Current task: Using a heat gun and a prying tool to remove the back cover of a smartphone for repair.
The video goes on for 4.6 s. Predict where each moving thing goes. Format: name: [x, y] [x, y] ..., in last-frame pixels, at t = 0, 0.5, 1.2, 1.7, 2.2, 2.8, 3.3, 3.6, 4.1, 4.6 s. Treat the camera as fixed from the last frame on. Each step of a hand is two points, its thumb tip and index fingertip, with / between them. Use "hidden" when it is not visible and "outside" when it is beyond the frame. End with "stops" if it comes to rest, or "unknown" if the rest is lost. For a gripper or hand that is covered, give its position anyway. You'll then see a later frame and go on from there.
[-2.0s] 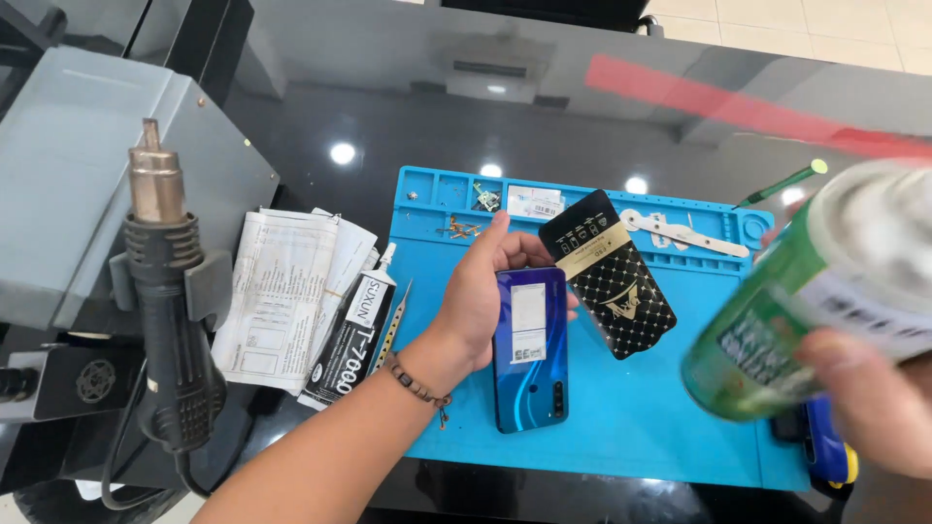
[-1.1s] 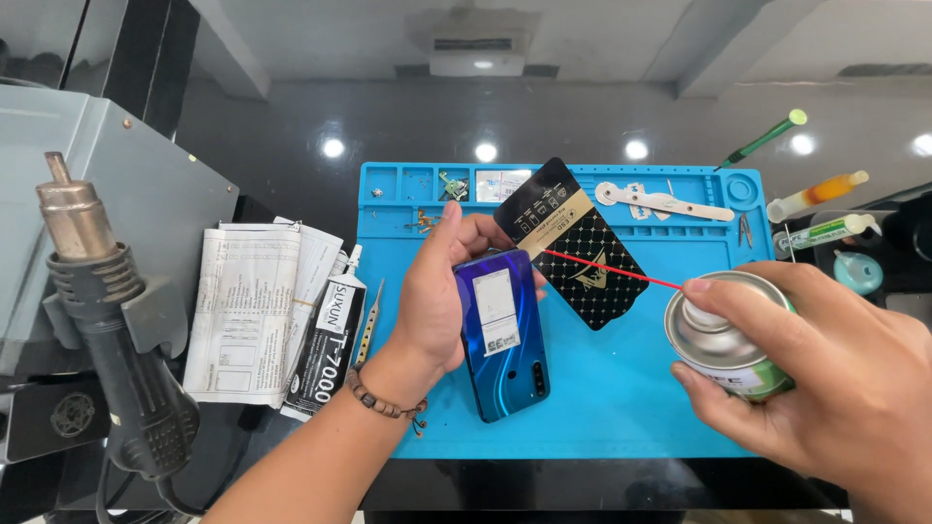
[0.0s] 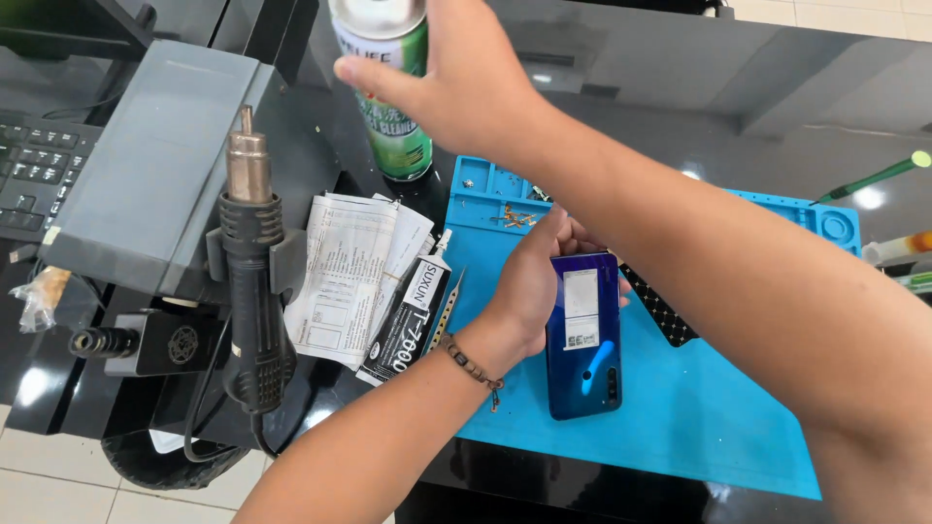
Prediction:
blue smartphone: [584, 335] [594, 338] [612, 344] [639, 355] [646, 356] [672, 334] [659, 346] stops
black and gold plastic card: [658, 303] [677, 324] [687, 273] [706, 306] [708, 308] [760, 307] [760, 321] stops
green spray can with red straw: [390, 84] [370, 84] [363, 94] stops
left hand: [566, 203]/[608, 243] [580, 210]/[621, 248] [577, 215]/[627, 252] [597, 228]/[658, 276] [595, 232]/[652, 268] [646, 267]/[687, 273] [657, 272]/[701, 302] stops
right hand: [349, 66]/[385, 2] [349, 114]/outside [680, 281]/[690, 233] [678, 303]/[664, 300] [677, 307]/[659, 298] [723, 294]/[716, 278] [729, 308]/[720, 304] [729, 297]/[722, 302] stops

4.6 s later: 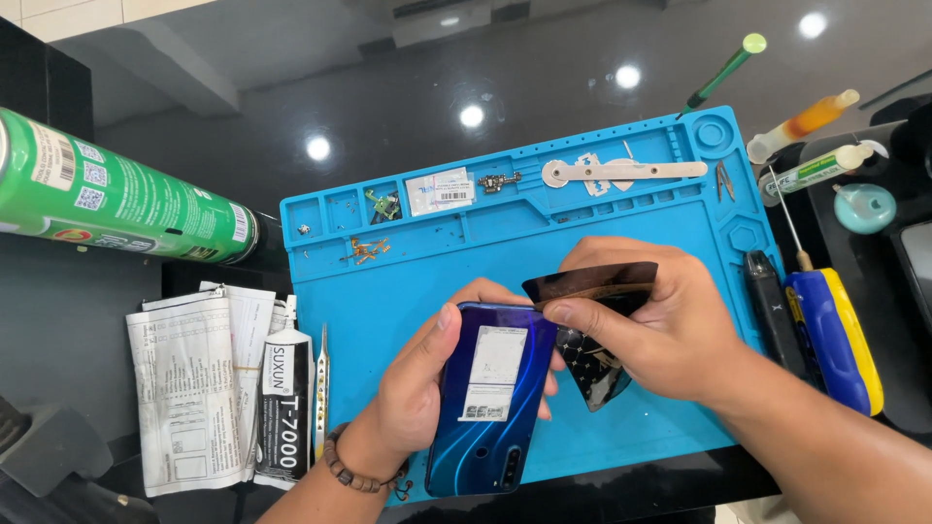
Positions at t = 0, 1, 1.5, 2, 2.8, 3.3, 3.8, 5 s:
blue smartphone: [491, 396] [483, 394] [491, 396] [498, 406] [493, 407] [497, 407] [496, 411] [486, 376]
black and gold plastic card: [596, 329] [593, 332] [595, 334] [594, 338] [589, 332] [590, 336] [583, 334] [551, 282]
left hand: [457, 308]/[533, 319] [444, 318]/[529, 315] [469, 314]/[533, 328] [482, 321]/[538, 343] [481, 316]/[537, 345] [484, 315]/[538, 345] [485, 317]/[531, 349] [468, 288]/[541, 305]
right hand: [550, 306]/[553, 313] [553, 318]/[555, 319] [552, 317]/[560, 326] [546, 319]/[557, 331] [550, 322]/[539, 322] [544, 321]/[540, 327] [540, 321]/[535, 322] [535, 273]/[582, 160]

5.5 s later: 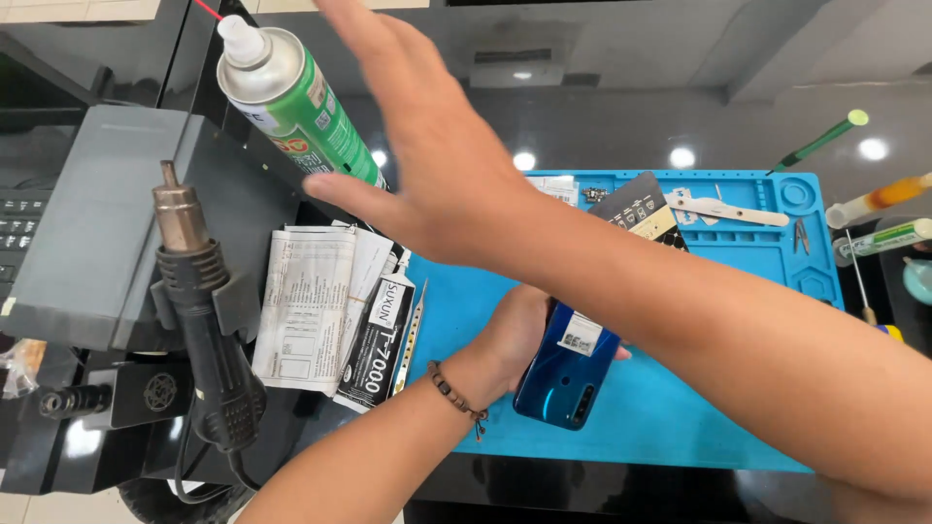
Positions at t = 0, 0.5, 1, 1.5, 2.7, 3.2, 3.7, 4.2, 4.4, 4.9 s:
blue smartphone: [569, 357] [567, 333] [567, 320] [560, 311] [571, 330] [569, 343] [579, 329] [597, 350] [601, 354] [605, 355]
black and gold plastic card: [642, 226] [655, 302] [637, 229] [615, 212] [651, 310] [623, 187] [642, 243] [668, 267] stops
green spray can with red straw: [303, 116] [446, 92] [809, 310] [835, 330] hidden [298, 118] [309, 128] stops
left hand: [574, 241]/[617, 256] [560, 241]/[620, 277] [549, 232]/[621, 257] [530, 224]/[604, 247] [559, 240]/[625, 275] [557, 253]/[597, 262] [566, 241]/[637, 274] [582, 261]/[658, 297] [586, 268]/[658, 301] [587, 271]/[657, 308]
right hand: [314, 186]/[327, 6] [541, 148]/[575, 85] [769, 323]/[780, 235] [794, 351]/[809, 251] unknown

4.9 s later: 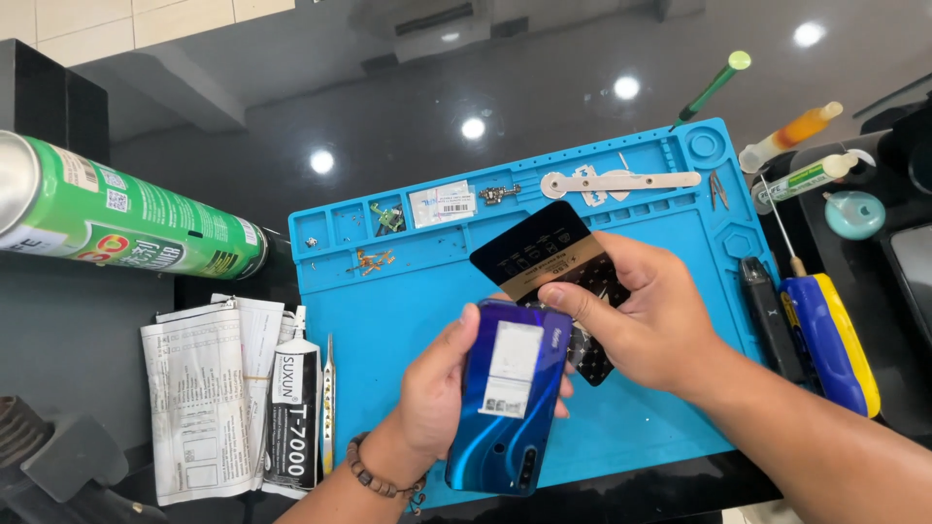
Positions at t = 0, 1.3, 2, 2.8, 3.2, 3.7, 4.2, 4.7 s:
black and gold plastic card: [559, 288] [556, 297] [544, 275] [542, 287] [538, 283] [533, 280] [537, 278] [542, 275]
left hand: [471, 304]/[559, 324] [489, 319]/[570, 337] [473, 312]/[542, 309] [477, 316]/[547, 318] [479, 317]/[550, 329] [484, 321]/[554, 313] [488, 324]/[560, 333] [486, 324]/[554, 327]
right hand: [549, 287]/[546, 282] [540, 310]/[527, 288] [550, 313]/[544, 289] [543, 308]/[543, 305] [539, 310]/[544, 306] [537, 309]/[541, 302] [536, 306]/[548, 303] [542, 315]/[535, 290]

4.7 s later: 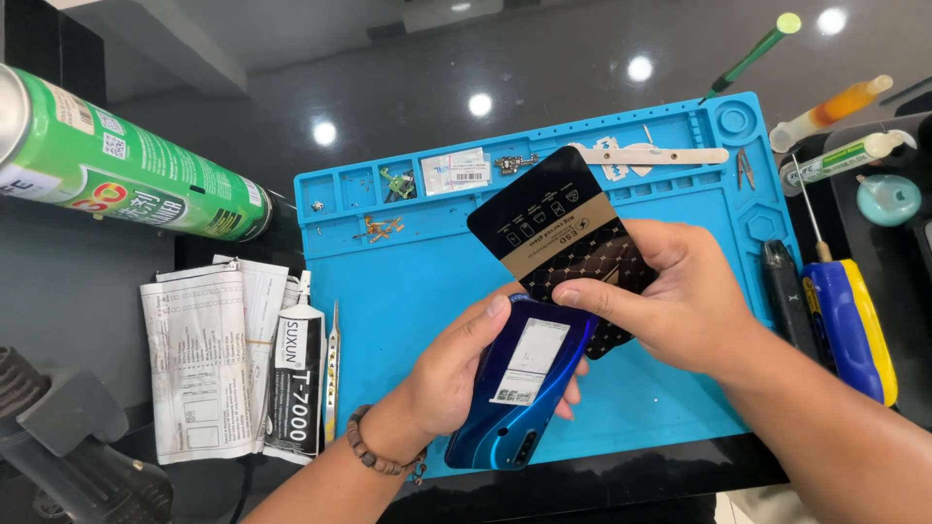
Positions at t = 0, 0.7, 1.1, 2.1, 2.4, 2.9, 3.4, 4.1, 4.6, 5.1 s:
blue smartphone: [520, 381] [520, 389] [523, 388] [527, 394] [516, 381] [512, 367] [508, 364] [488, 346] [486, 340] [512, 373]
black and gold plastic card: [565, 250] [591, 296] [589, 289] [583, 280] [578, 278] [590, 260] [585, 273] [542, 199] [530, 219] [551, 229]
left hand: [505, 300]/[574, 306] [516, 306]/[583, 322] [512, 305]/[583, 320] [519, 307]/[587, 348] [505, 295]/[572, 337] [482, 283]/[549, 297] [471, 281]/[539, 286] [430, 255]/[524, 273] [424, 251]/[508, 251] [486, 295]/[555, 290]
right hand: [563, 293]/[556, 266] [576, 307]/[551, 291] [567, 304]/[553, 295] [562, 300]/[555, 295] [562, 291]/[555, 282] [569, 274]/[574, 271] [557, 273]/[562, 266] [542, 294]/[558, 280] [547, 286]/[539, 273] [568, 281]/[566, 284]

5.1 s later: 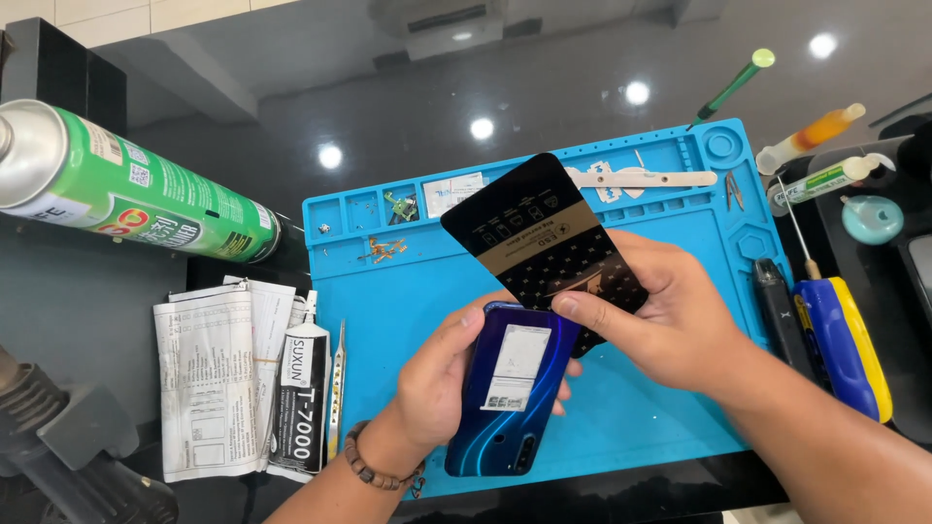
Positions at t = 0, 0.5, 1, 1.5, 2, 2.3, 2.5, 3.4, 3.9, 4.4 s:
blue smartphone: [511, 389] [522, 403] [520, 404] [521, 392] [523, 397] [523, 399] [521, 388] [500, 369] [491, 397] [484, 362]
black and gold plastic card: [546, 250] [537, 271] [538, 265] [541, 259] [536, 270] [533, 275] [532, 252] [486, 213] [469, 205] [466, 213]
green spray can with red straw: [131, 186] [131, 186] [131, 186] [131, 186] [131, 186] [131, 186] [131, 186] [131, 186] [131, 186] [733, 123]
left hand: [485, 313]/[551, 308] [501, 322]/[572, 334] [502, 320]/[571, 334] [505, 311]/[581, 354] [507, 316]/[578, 363] [509, 316]/[580, 363] [505, 309]/[578, 351] [457, 275]/[553, 301] [457, 269]/[523, 291] [443, 273]/[531, 311]
right hand: [562, 300]/[561, 303] [550, 312]/[548, 314] [547, 310]/[551, 316] [551, 309]/[564, 319] [544, 307]/[552, 320] [540, 307]/[552, 321] [544, 298]/[549, 298] [562, 266]/[595, 213] [3, 282]/outside [777, 188]/[803, 98]

